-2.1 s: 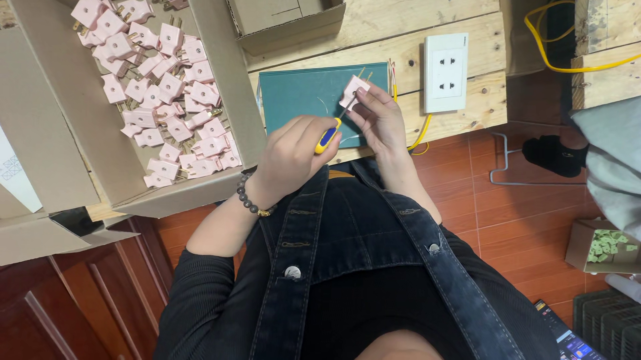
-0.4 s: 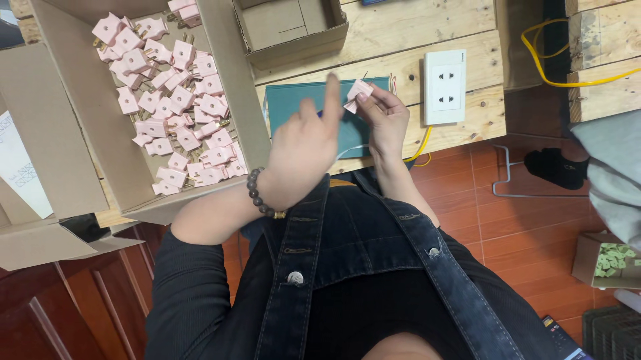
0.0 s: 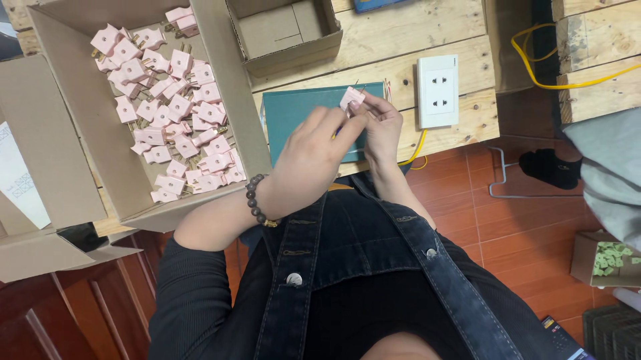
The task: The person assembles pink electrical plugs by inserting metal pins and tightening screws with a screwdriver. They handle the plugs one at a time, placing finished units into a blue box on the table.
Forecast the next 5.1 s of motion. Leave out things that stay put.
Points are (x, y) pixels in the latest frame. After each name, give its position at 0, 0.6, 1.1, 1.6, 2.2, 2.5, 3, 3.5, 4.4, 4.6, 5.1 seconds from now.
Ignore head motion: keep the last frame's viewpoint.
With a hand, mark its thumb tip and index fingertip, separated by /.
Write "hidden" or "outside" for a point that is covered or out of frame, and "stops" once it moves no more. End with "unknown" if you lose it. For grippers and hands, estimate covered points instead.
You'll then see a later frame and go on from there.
yellow and blue screwdriver: (335, 131) (338, 121) (339, 125) hidden hidden hidden (333, 125) (313, 136) (327, 125) (335, 130) (328, 133)
left hand: (343, 132)/(364, 118) (343, 129)/(363, 111) (340, 127)/(362, 105) (340, 129)/(342, 110) (345, 131)/(330, 127) (345, 145)/(347, 145) (334, 137)/(350, 119) (341, 130)/(328, 95) (326, 128)/(354, 106) (342, 152)/(382, 134) (341, 140)/(333, 127)

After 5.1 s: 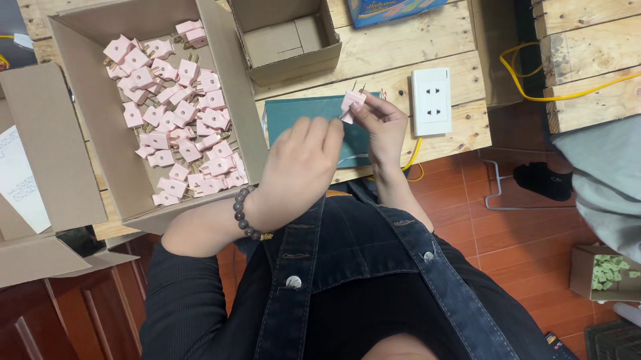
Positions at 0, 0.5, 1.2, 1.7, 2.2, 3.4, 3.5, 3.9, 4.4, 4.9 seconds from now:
yellow and blue screwdriver: (316, 125) (315, 137) (330, 128) (281, 113) (277, 51) (251, 5) outside (261, 91) (309, 126) (294, 128)
pink two-pin plug: (353, 104) (360, 99) (359, 106) (389, 83) outside outside outside hidden hidden hidden
left hand: (340, 138)/(334, 126) (346, 133)/(350, 92) (332, 145)/(365, 126) (264, 137)/(239, 108) (246, 122)/(235, 105) (261, 132)/(252, 113) (271, 132)/(265, 115) (314, 140)/(323, 135) (326, 153)/(331, 148) (326, 157)/(339, 148)
right hand: (351, 102)/(362, 91) (359, 100)/(370, 89) (363, 106)/(366, 94) (396, 82)/(399, 69) outside outside outside (408, 302)/(396, 291) outside outside

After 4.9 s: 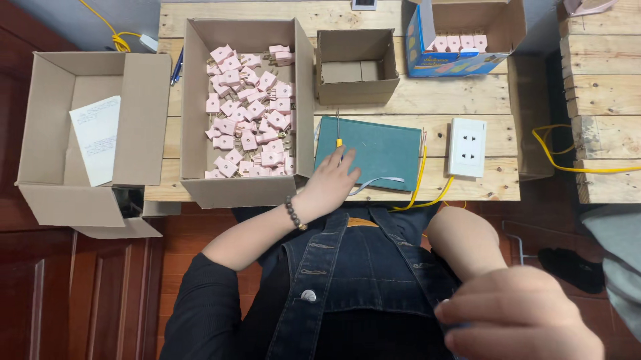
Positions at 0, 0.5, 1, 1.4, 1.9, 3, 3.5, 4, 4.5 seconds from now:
yellow and blue screwdriver: (339, 143) (339, 143) (339, 143) (339, 143) (339, 143) (318, 143) (358, 143) (369, 130) (375, 130)
pink two-pin plug: hidden hidden hidden hidden (355, 147) (378, 124) (374, 129) (375, 126) (377, 125)
left hand: (339, 182)/(351, 174) (232, 98)/(241, 81) (229, 102)/(231, 91) (238, 110)/(226, 89) (364, 155)/(352, 134) (300, 170)/(298, 156) (335, 177)/(328, 168) (344, 168)/(345, 155) (360, 164)/(351, 155)
right hand: outside/(467, 344) (493, 359)/(452, 323) (397, 222)/(385, 217) (377, 172)/(374, 170) (364, 154)/(358, 137) (388, 129)/(372, 124) (381, 134)/(368, 124) (382, 132)/(371, 120) (379, 129)/(376, 119)

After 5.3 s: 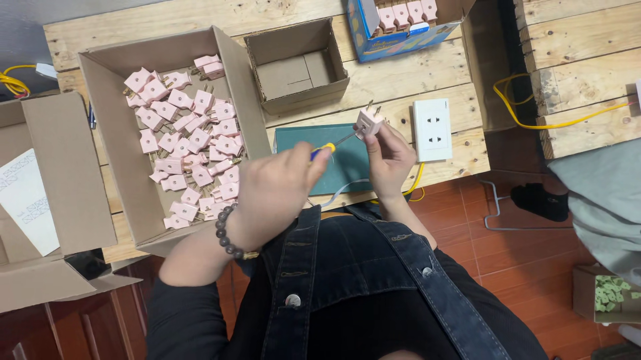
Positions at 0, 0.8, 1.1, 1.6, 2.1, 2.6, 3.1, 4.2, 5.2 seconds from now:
yellow and blue screwdriver: (329, 149) (340, 151) (338, 149) (337, 152) (334, 153) (331, 155) (330, 167) (299, 167) (321, 180)
pink two-pin plug: (368, 123) (379, 123) (378, 126) (373, 128) (371, 130) (364, 126) (358, 126) (357, 126) (359, 137)
left hand: (328, 161)/(309, 153) (333, 169)/(324, 142) (330, 166)/(306, 163) (333, 173)/(310, 166) (326, 168)/(302, 167) (331, 169)/(303, 166) (340, 180)/(310, 166) (301, 171)/(292, 164) (321, 191)/(319, 185)
right hand: (368, 132)/(375, 116) (377, 131)/(381, 117) (374, 135)/(381, 121) (372, 136)/(378, 122) (369, 140)/(376, 126) (363, 130)/(366, 119) (360, 131)/(360, 119) (366, 130)/(353, 124) (367, 143)/(355, 134)

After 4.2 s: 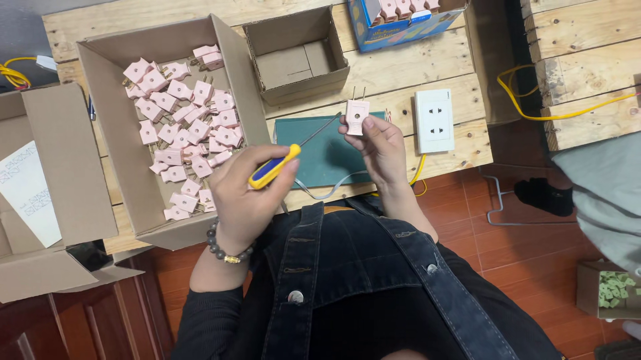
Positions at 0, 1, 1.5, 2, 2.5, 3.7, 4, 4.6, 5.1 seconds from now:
yellow and blue screwdriver: (293, 151) (317, 167) (324, 159) (330, 148) (329, 147) (329, 150) (325, 151) (311, 146) (242, 135)
pink two-pin plug: (357, 116) (358, 127) (364, 122) (371, 118) (375, 118) (376, 119) (370, 121) (349, 118) (298, 39)
left hand: (297, 159)/(289, 152) (318, 180)/(316, 173) (317, 177)/(317, 164) (330, 165)/(317, 150) (326, 166)/(312, 150) (330, 169)/(314, 148) (327, 167)/(299, 162) (317, 159)/(287, 166) (240, 149)/(235, 151)
right hand: (365, 120)/(352, 114) (366, 133)/(355, 125) (367, 129)/(362, 118) (371, 126)/(373, 114) (374, 125)/(377, 112) (375, 125)/(376, 114) (368, 128)/(371, 116) (353, 120)/(351, 110) (303, 41)/(300, 48)

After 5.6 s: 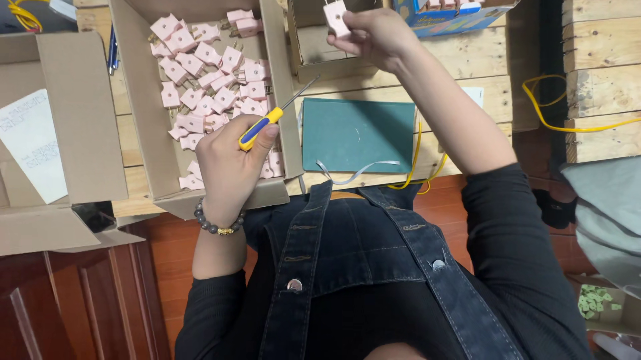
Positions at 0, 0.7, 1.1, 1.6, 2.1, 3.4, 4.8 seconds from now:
yellow and blue screwdriver: (274, 115) (289, 102) (286, 106) (283, 114) (285, 115) (315, 116) (287, 127)
pink two-pin plug: (338, 18) (325, 117) (324, 116) (326, 116) (345, 111) (348, 115) (307, 122)
left hand: (272, 128)/(265, 130) (283, 120)/(282, 99) (282, 123)/(280, 101) (279, 130)/(278, 110) (282, 131)/(274, 116) (352, 123)/(343, 104) (316, 130)/(302, 112)
right hand: (343, 21)/(337, 27) (327, 116)/(330, 118) (328, 113)/(325, 107) (323, 127)/(325, 107) (339, 121)/(339, 102) (362, 130)/(352, 97) (310, 135)/(320, 120)

